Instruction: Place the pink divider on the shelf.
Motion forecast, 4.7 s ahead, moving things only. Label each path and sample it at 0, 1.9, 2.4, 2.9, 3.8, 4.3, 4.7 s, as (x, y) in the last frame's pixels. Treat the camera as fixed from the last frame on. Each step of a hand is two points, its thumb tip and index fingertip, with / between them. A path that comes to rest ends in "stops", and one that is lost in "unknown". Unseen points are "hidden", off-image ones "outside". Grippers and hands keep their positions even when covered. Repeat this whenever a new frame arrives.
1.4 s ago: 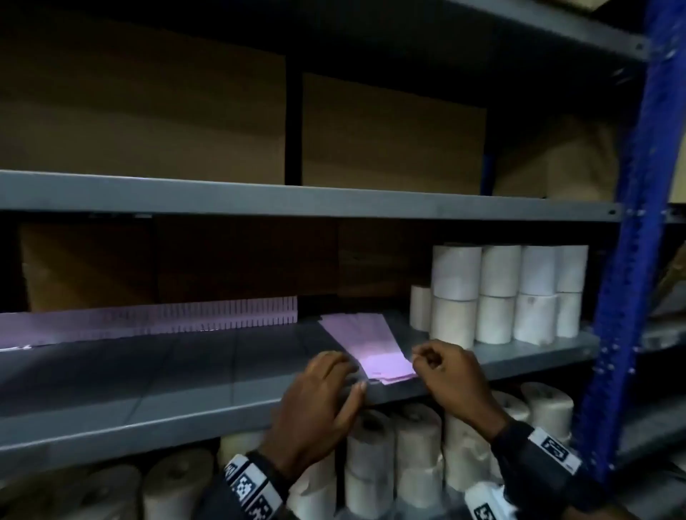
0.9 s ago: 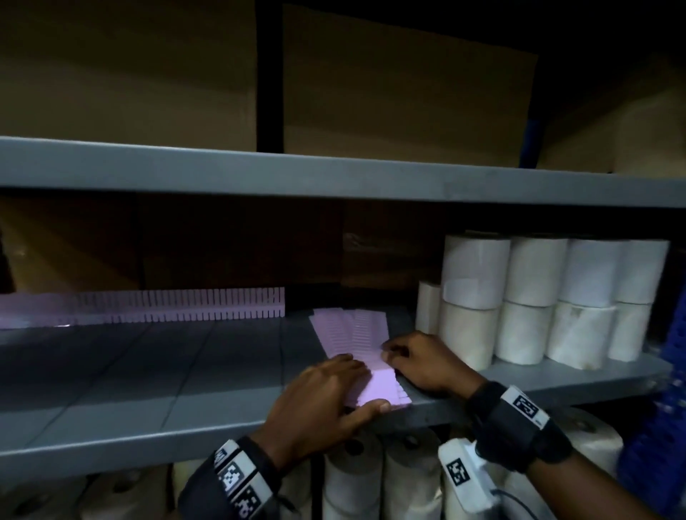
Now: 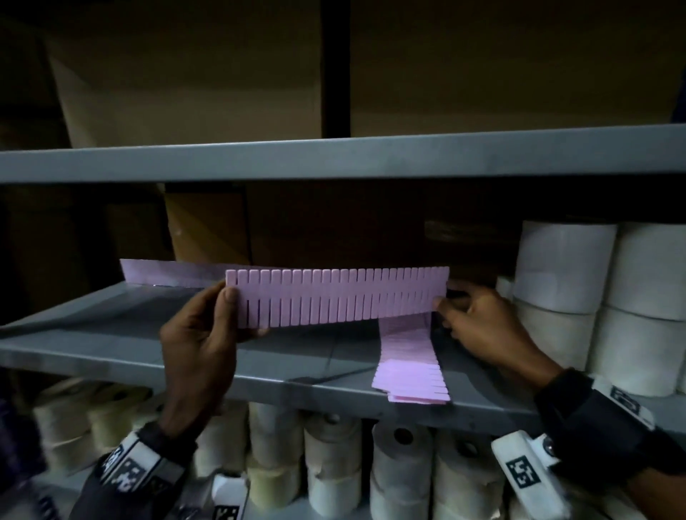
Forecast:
pink slotted divider: (337, 296) (51, 262) (55, 268) (52, 273) (59, 295) stops
left hand: (232, 298)/(242, 281) outside unknown
right hand: (433, 297)/(436, 279) (128, 239)/(122, 233) (126, 239)/(118, 233) (133, 250)/(130, 248) (127, 266)/(127, 256) (125, 267)/(122, 252) (129, 265)/(129, 259)

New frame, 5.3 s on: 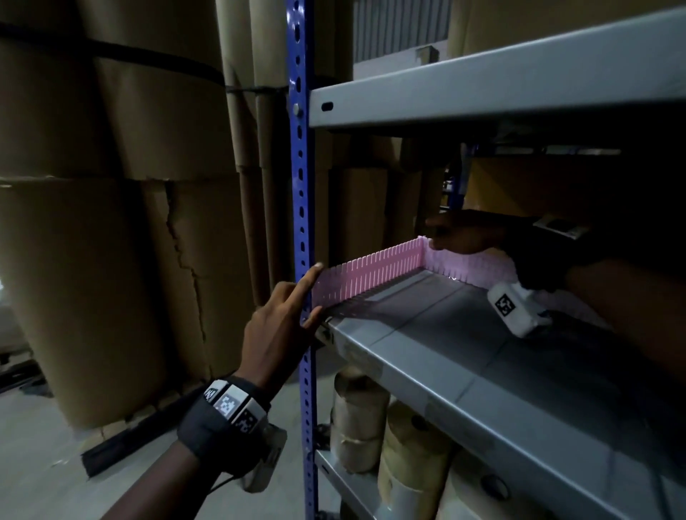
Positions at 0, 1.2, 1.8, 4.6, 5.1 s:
pink slotted divider: (372, 271) hidden (392, 271) stops

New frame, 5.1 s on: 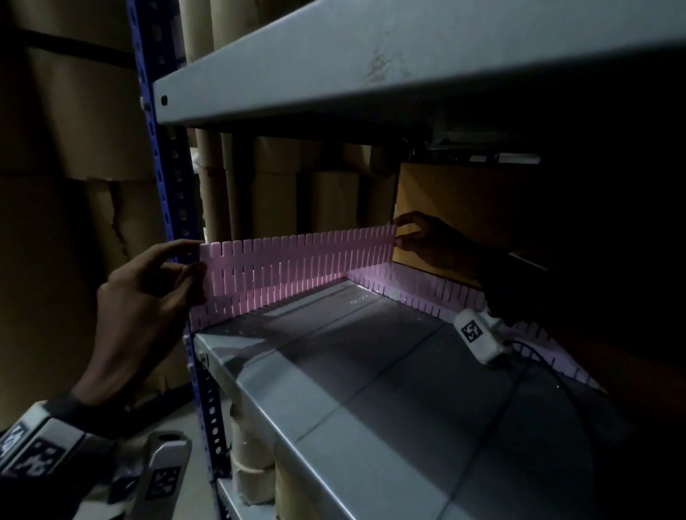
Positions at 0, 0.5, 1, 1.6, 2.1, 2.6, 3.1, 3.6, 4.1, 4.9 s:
pink slotted divider: (298, 261) (306, 292) (315, 306) (313, 311) stops
right hand: (391, 240)/(392, 224) (396, 258)/(391, 248) (388, 265)/(392, 261) (384, 278)/(375, 258) (390, 281)/(379, 272) (389, 275)/(388, 257) outside/(514, 483) unknown

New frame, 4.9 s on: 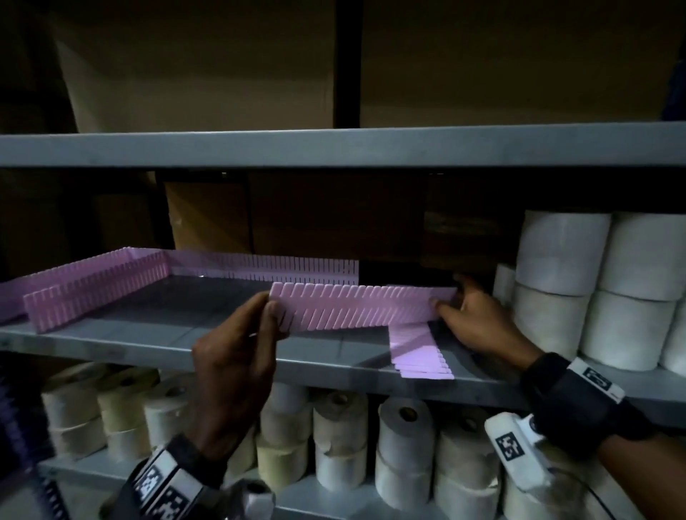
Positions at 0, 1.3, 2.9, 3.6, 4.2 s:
pink slotted divider: (362, 306) (169, 271) (140, 265) (150, 286) (153, 292)
left hand: (273, 308)/(283, 302) (69, 304)/(79, 296) (73, 285)/(77, 272) (86, 307)/(86, 291) (88, 326)/(91, 314)
right hand: (432, 298)/(450, 273) (226, 237)/(234, 236) (212, 238)/(211, 222) (217, 256)/(214, 251) (211, 261)/(212, 257)

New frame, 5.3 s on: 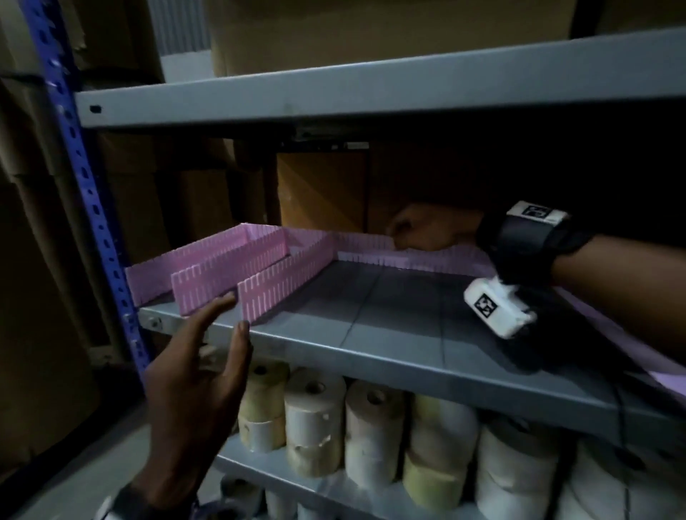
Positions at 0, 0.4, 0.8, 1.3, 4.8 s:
left hand: (243, 325)/(231, 293) (361, 407)/(358, 365) outside outside unknown
right hand: (396, 243)/(396, 247) (560, 286)/(550, 284) outside outside unknown

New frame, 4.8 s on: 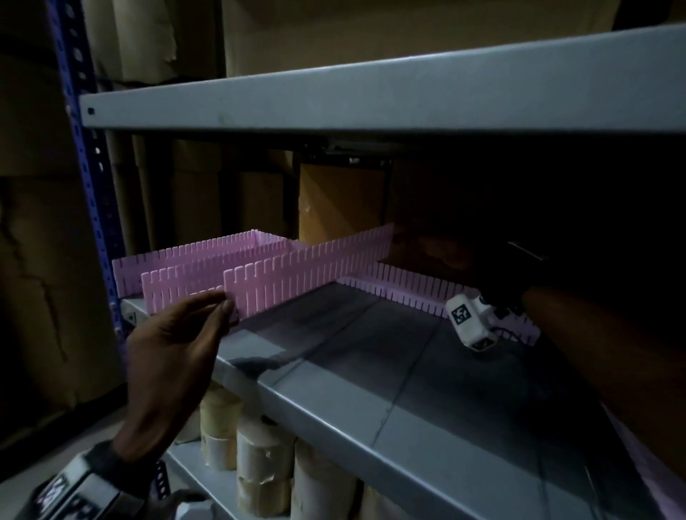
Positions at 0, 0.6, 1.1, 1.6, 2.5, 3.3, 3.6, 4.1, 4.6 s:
pink slotted divider: (648, 466) (648, 466) (648, 466) (648, 466) (648, 466) (648, 466) (648, 466) (667, 464) (574, 425)

